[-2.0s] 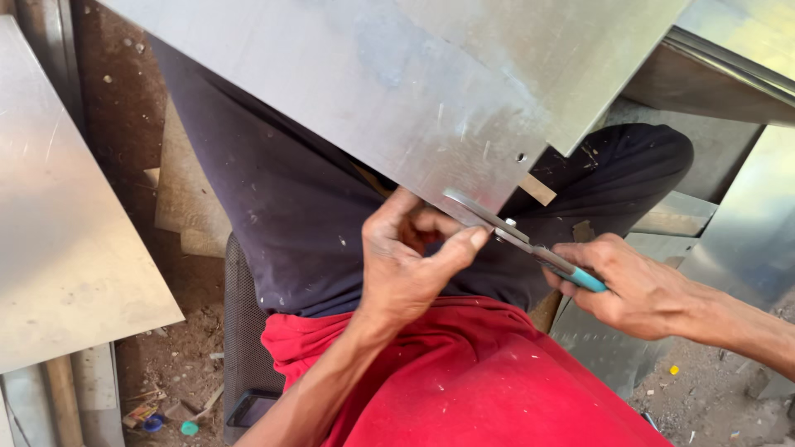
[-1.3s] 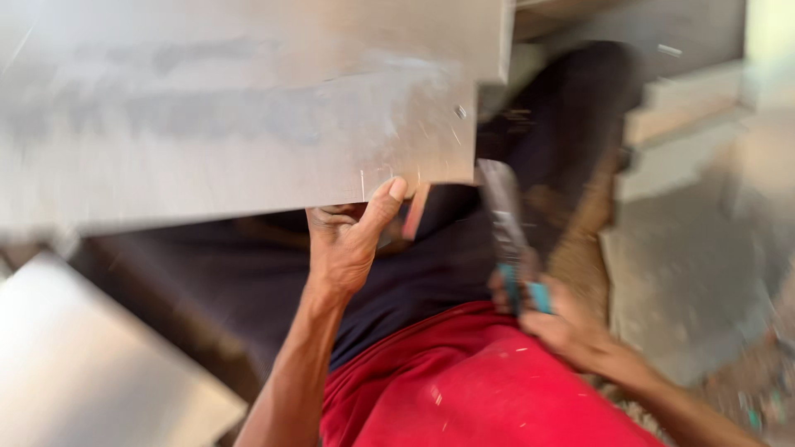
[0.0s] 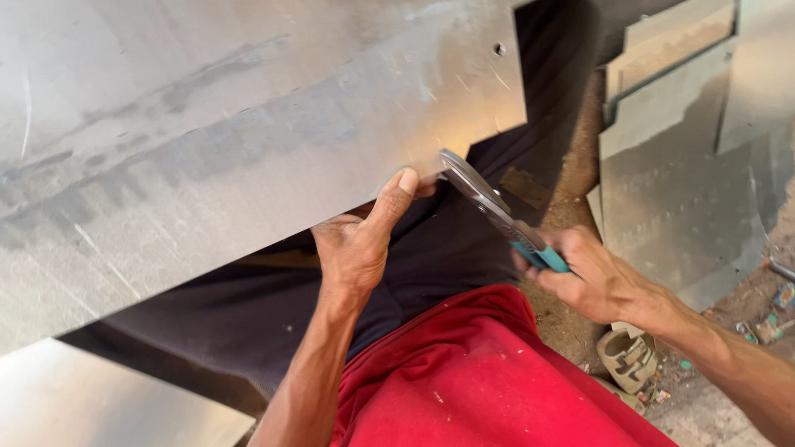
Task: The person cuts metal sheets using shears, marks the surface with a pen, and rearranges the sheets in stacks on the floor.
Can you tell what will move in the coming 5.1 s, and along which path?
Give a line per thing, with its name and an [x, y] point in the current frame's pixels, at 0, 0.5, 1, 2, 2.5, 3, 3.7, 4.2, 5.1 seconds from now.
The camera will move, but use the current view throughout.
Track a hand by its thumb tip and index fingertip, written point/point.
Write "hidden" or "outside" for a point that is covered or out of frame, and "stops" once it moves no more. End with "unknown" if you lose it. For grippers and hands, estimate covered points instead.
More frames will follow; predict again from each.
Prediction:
large metal sheet: [230, 130] [225, 134] [225, 136] [205, 132] [149, 161] [155, 175] [175, 150] [147, 163] [157, 220]
metal shears with teal handles: [503, 217] [457, 215] [501, 202] [506, 222] [456, 233] [440, 203] [423, 204] [479, 209] [469, 234]
left hand: [410, 177]/[409, 164] [425, 159]/[414, 143] [402, 171]/[404, 158] [466, 158]/[443, 128] [259, 213]/[271, 205] [285, 215]/[300, 195] [378, 146]/[368, 136] [404, 139]/[389, 126] outside/[23, 445]
right hand: [535, 284]/[532, 279] [448, 299]/[442, 292] [552, 260]/[536, 240] [523, 291]/[513, 281] [491, 287]/[468, 273] [495, 250]/[472, 232] [414, 295]/[407, 279] [499, 266]/[497, 253] [477, 282]/[461, 277]

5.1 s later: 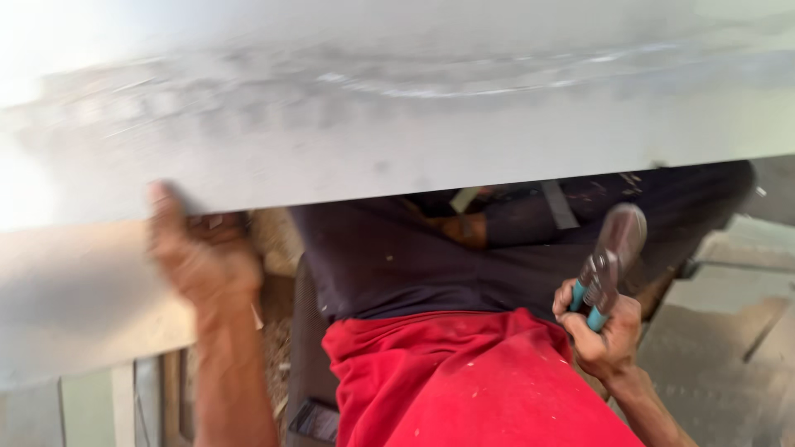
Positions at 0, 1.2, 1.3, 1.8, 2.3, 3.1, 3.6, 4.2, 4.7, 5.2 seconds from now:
large metal sheet: [385, 99] [271, 164] [270, 165] [309, 148] [353, 139] [383, 97] [348, 67] [472, 16] [466, 6] outside
metal shears with teal handles: [605, 267] [435, 252] [430, 249] [485, 234] [554, 238] [571, 306] [579, 275] stops
small dark notched metal marking gauge: [626, 252] [626, 252] [626, 252] [626, 252] [626, 252] [626, 252] [606, 215] [680, 164] [652, 138] [698, 135]
left hand: [160, 197]/[168, 182] [328, 227]/[337, 212] [330, 224]/[339, 212] [364, 220]/[362, 208] [500, 218]/[518, 187] [555, 159]/[540, 146] [269, 229]/[290, 187] [552, 175]/[547, 212] [552, 176]/[541, 183] [552, 172]/[550, 192]
right hand: [573, 313]/[562, 300] [517, 311]/[492, 290] [509, 308]/[487, 286] [559, 281]/[557, 274] [525, 320]/[521, 304] [589, 360]/[608, 344] [609, 207]/[608, 200] [682, 162]/[700, 149] [682, 170]/[664, 156] [702, 133]/[718, 108]

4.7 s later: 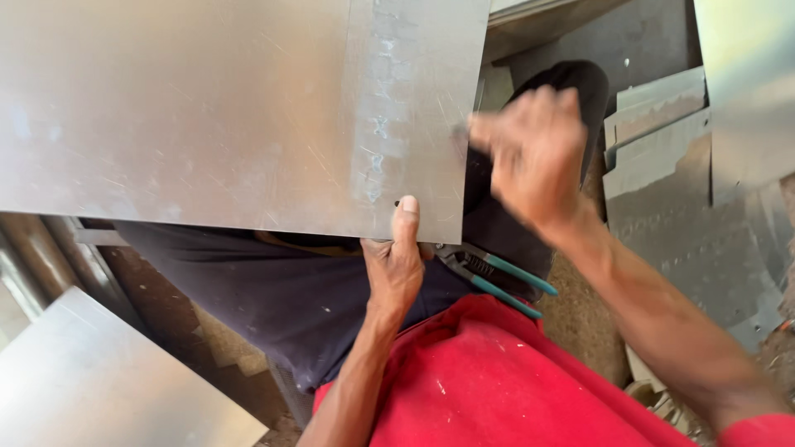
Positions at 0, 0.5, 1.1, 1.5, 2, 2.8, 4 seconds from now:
large metal sheet: [248, 118] [241, 108] [246, 120] [321, 112] [419, 101] [422, 120] [280, 193]
metal shears with teal handles: [487, 273] [487, 273] [487, 273] [486, 266] [575, 294] [570, 243] [441, 268]
small dark notched metal marking gauge: [465, 133] [499, 113] hidden hidden hidden hidden hidden
left hand: [411, 204]/[414, 206] [406, 203]/[420, 216] [407, 203]/[414, 219] [384, 206]/[372, 196] [560, 175]/[554, 174] [554, 178]/[550, 171] [330, 289]/[334, 291]
right hand: [493, 156]/[472, 152] [489, 118]/[487, 92] [479, 285]/[459, 277] [553, 301]/[550, 276] [581, 338]/[569, 323] [574, 323]/[560, 315] [475, 309]/[482, 299]

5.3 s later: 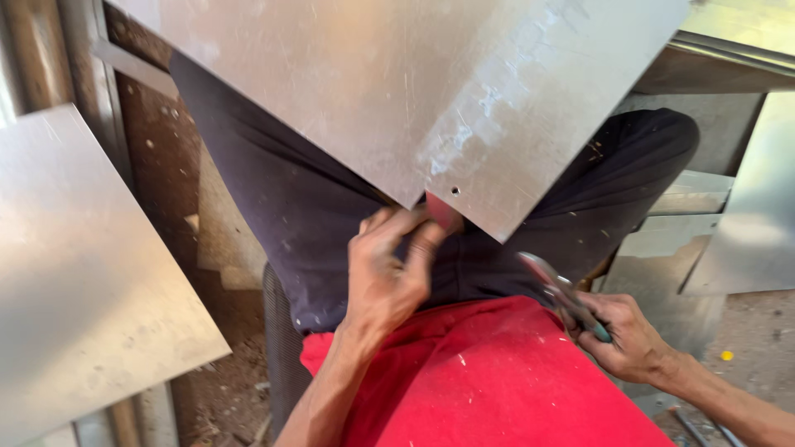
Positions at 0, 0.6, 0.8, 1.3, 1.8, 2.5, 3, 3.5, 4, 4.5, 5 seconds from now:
large metal sheet: [416, 87] [366, 106] [356, 122] [346, 128] [396, 89] [599, 88] [570, 92] [454, 77] [438, 88] [405, 58] [452, 33]
metal shears with teal handles: [563, 298] [490, 215] [480, 206] [494, 200] [501, 188] [581, 270] [565, 261] [540, 255] [529, 230] [517, 265] [493, 274]
left hand: [442, 226]/[427, 213] [340, 230]/[346, 214] [339, 238]/[346, 221] [338, 244]/[344, 223] [345, 188]/[349, 213] [644, 197]/[637, 188] [619, 202]/[611, 190] [527, 204]/[523, 194] [479, 186]/[472, 170] [518, 166]/[505, 158] [423, 137]/[438, 157]
right hand: [581, 332]/[573, 321] [544, 273]/[497, 251] [530, 258]/[491, 239] [557, 243]/[530, 229] [578, 232]/[560, 225] [571, 320]/[557, 279] [554, 305]/[543, 288] [559, 291]/[557, 276] [569, 271]/[558, 260] [556, 320]/[558, 318] [520, 296]/[516, 279]

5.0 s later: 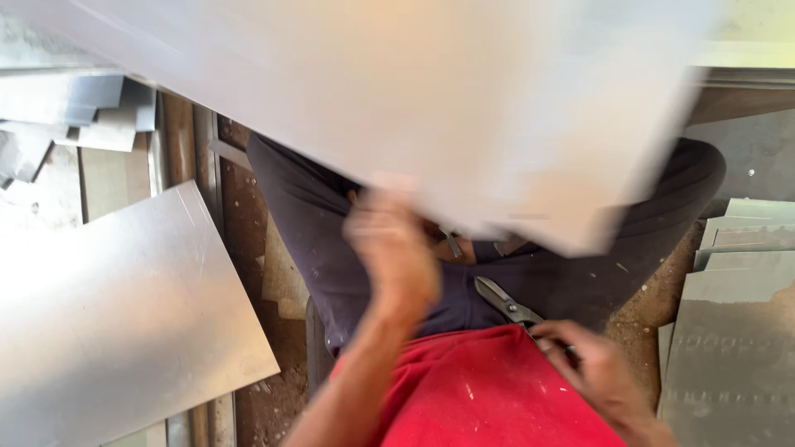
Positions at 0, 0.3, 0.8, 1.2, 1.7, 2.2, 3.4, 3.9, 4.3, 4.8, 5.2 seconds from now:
large metal sheet: [435, 106] [629, 68] outside [595, 107] [572, 77] [591, 94] [606, 104] [578, 132] [442, 176] [426, 200] [416, 206]
metal shears with teal handles: [522, 317] [581, 342] [581, 342] [581, 342] [581, 342] [581, 342] [581, 342] [564, 326] [618, 335] [566, 294] [564, 292]
small dark notched metal marking gauge: [511, 245] [511, 245] [511, 245] [526, 248] [545, 252] [748, 266] [746, 257] [659, 247] [601, 241] stops
left hand: [417, 192]/[434, 208] [496, 136]/[493, 104] [625, 53]/[597, 84] [595, 232]/[582, 237] [585, 222]/[563, 256] [638, 192]/[725, 181] [648, 197]/[728, 184] [740, 196]/[720, 202] [431, 243]/[420, 232] [475, 294]/[471, 291] [439, 285]/[436, 290]
right hand: [541, 341]/[540, 324] [498, 245]/[478, 224] [725, 338]/[718, 338] [787, 362]/[790, 346] [592, 261]/[596, 232] [785, 255]/outside [788, 246]/[793, 240] [610, 387]/[607, 356] [625, 383]/[613, 364] [622, 354]/[571, 317] [609, 343]/[602, 328]

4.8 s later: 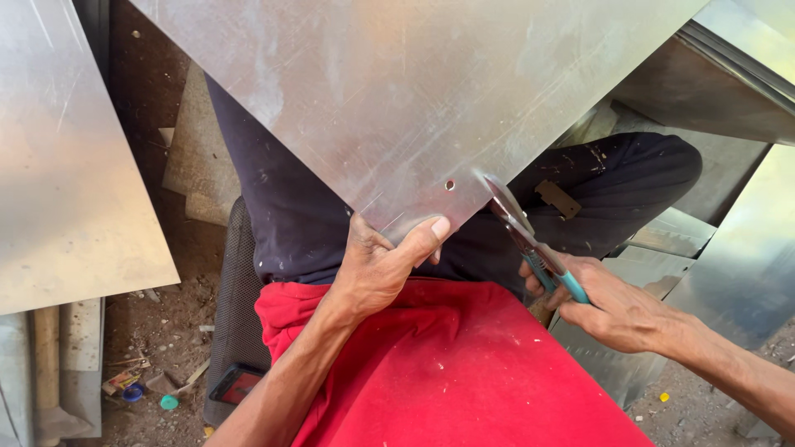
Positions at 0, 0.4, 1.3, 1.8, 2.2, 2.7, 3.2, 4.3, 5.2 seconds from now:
large metal sheet: [410, 93] [396, 99] [601, 98] [579, 82] [562, 76] [556, 66] [665, 61] [623, 60] [434, 60]
metal shears with teal handles: [532, 242] [529, 241] [578, 278] [580, 264] [595, 249] [591, 294] [657, 307] [619, 261] [556, 222]
left hand: [441, 223]/[437, 220] [401, 205]/[395, 211] [635, 210]/[631, 202] [612, 218]/[605, 211] [600, 229]/[596, 224] [632, 229]/[625, 193] [670, 234]/[660, 210] [693, 203]/[679, 191] [489, 182]/[472, 140]
right hand: [567, 310]/[523, 268] [555, 298]/[549, 283] [549, 325]/[536, 299] [537, 309]/[532, 297] [554, 300]/[543, 281] [565, 335]/[561, 331] [594, 340]/[589, 313] [574, 317]/[560, 288] [609, 285]/[570, 257]

